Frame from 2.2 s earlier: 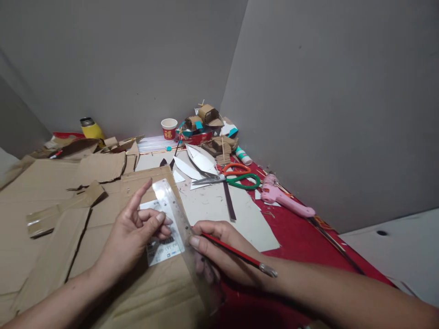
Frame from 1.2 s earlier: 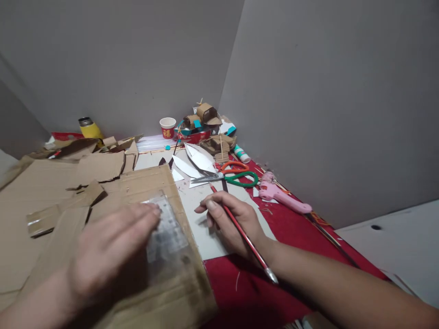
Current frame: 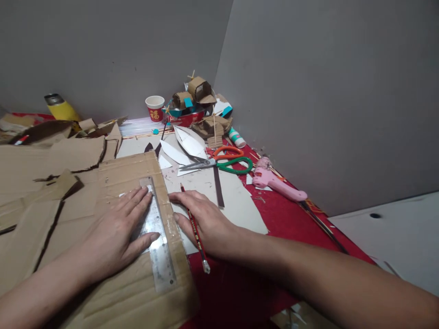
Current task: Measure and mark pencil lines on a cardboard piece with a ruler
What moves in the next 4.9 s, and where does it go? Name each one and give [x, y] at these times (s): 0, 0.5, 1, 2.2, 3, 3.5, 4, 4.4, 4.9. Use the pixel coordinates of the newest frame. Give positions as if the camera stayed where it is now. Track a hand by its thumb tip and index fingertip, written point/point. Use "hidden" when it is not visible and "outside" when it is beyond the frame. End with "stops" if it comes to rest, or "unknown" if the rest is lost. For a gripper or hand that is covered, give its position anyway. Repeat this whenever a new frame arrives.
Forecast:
clear plastic ruler: [155, 230] [156, 230] [155, 233] [148, 234] [152, 227] [146, 228] [153, 224] stops
red and black pencil: [194, 229] [195, 227] [218, 217] [215, 214] [196, 230] [193, 219] stops
left hand: [154, 235]/[152, 196] [153, 236]/[154, 196] [152, 238]/[153, 198] [146, 253]/[145, 230] [143, 243]/[146, 230] [145, 247]/[155, 229] [151, 257]/[159, 235] [154, 254]/[157, 231] [155, 255]/[158, 230]
right hand: [176, 216]/[167, 201] [177, 213]/[168, 198] [184, 191]/[175, 181] [182, 192]/[173, 185] [172, 225]/[165, 202] [179, 220]/[166, 203] [190, 206]/[174, 200] stops

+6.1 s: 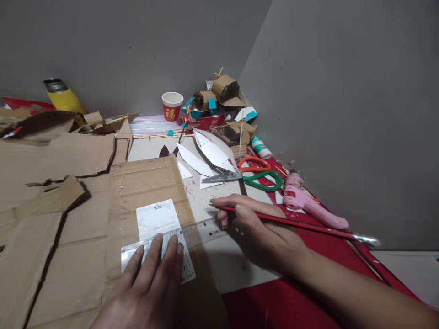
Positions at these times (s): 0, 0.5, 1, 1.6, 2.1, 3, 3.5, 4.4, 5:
red and black pencil: [295, 224] [232, 205] [231, 212] [232, 214] [233, 216] [234, 216] [233, 215] [241, 208] [245, 209]
right hand: [230, 207]/[211, 207] [190, 214]/[195, 217] [191, 220]/[193, 227] [189, 221]/[193, 228] [189, 221]/[193, 228] [188, 219]/[190, 225] [188, 219]/[192, 227] [193, 211]/[195, 216] [193, 213]/[198, 218]

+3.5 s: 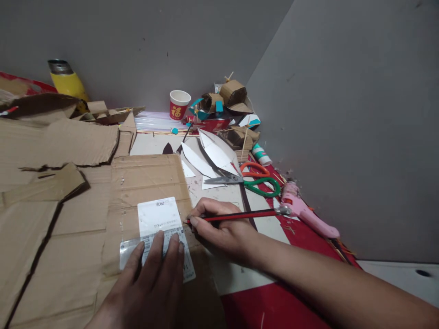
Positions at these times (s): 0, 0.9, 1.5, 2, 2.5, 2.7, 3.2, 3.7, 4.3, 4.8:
clear plastic ruler: [172, 244] [172, 245] hidden hidden [173, 261] [174, 261] [176, 258] stops
red and black pencil: [237, 216] [248, 209] [252, 211] [251, 211] [247, 217] [246, 218] [249, 216] [247, 220] [243, 221] [242, 220]
right hand: [191, 218]/[194, 226] [198, 209]/[199, 214] [199, 211]/[202, 216] [199, 210]/[201, 216] [201, 225]/[199, 229] [202, 225]/[201, 230] [201, 222]/[202, 227] [202, 224]/[198, 229] [200, 226]/[194, 230] [199, 224]/[195, 230]

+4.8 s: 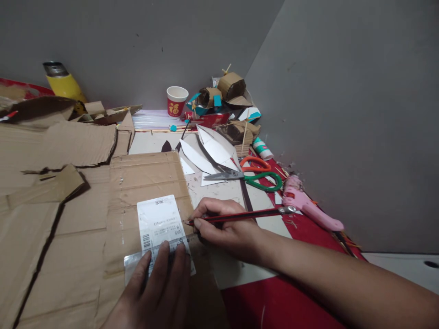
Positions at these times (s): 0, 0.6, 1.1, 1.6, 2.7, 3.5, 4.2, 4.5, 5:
clear plastic ruler: [176, 254] [176, 254] [174, 250] [178, 261] [183, 289] [180, 284] [184, 276] stops
red and black pencil: [240, 216] [241, 215] [257, 223] [237, 269] [300, 283] [299, 282] [298, 287] [295, 283] [281, 225]
left hand: [171, 295]/[189, 264] [175, 294]/[191, 264] [158, 271]/[170, 255] [157, 270]/[159, 272] [190, 230]/[167, 193] [184, 293]/[192, 236] [182, 284]/[180, 223] stops
right hand: [198, 221]/[194, 227] [199, 222]/[196, 229] [202, 204]/[190, 205] [219, 260]/[203, 240] [234, 240]/[228, 247] [231, 240]/[225, 246] [228, 243]/[224, 248] [227, 238]/[221, 239] [224, 218]/[205, 222]

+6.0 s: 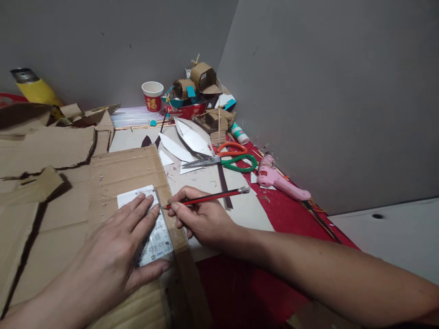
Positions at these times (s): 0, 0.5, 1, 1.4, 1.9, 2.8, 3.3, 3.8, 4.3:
clear plastic ruler: [161, 253] [161, 253] [161, 254] [162, 253] [162, 254] [162, 257] [158, 266] [150, 271] [145, 284]
red and black pencil: [206, 198] [204, 200] [206, 202] [209, 221] [208, 205] [222, 202] [232, 205] [223, 217] [221, 229]
left hand: [162, 259]/[160, 208] [161, 258]/[160, 210] [160, 258]/[160, 211] [160, 255]/[160, 210] [162, 257]/[160, 209] [162, 259]/[159, 211] [157, 272]/[148, 224] [142, 271]/[127, 242] [118, 280]/[116, 269]
right hand: [171, 206]/[173, 210] [170, 207]/[171, 212] [172, 214]/[178, 221] [176, 233]/[184, 243] [170, 209]/[170, 214] [179, 220]/[185, 227] [183, 200]/[176, 202] [183, 200]/[170, 204] [182, 209]/[174, 207]

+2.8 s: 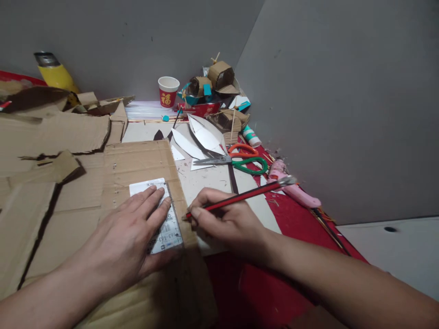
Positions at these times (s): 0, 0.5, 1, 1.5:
clear plastic ruler: [171, 247] [165, 255] [157, 260] [154, 270]
red and black pencil: [239, 197] [247, 202] [238, 212] [235, 224]
left hand: [170, 249]/[169, 203] [164, 261]/[158, 214] [150, 259]/[137, 229] [129, 263]/[126, 253]
right hand: [192, 211]/[198, 219] [198, 192]/[188, 195] [199, 192]/[182, 196] [197, 202]/[186, 200]

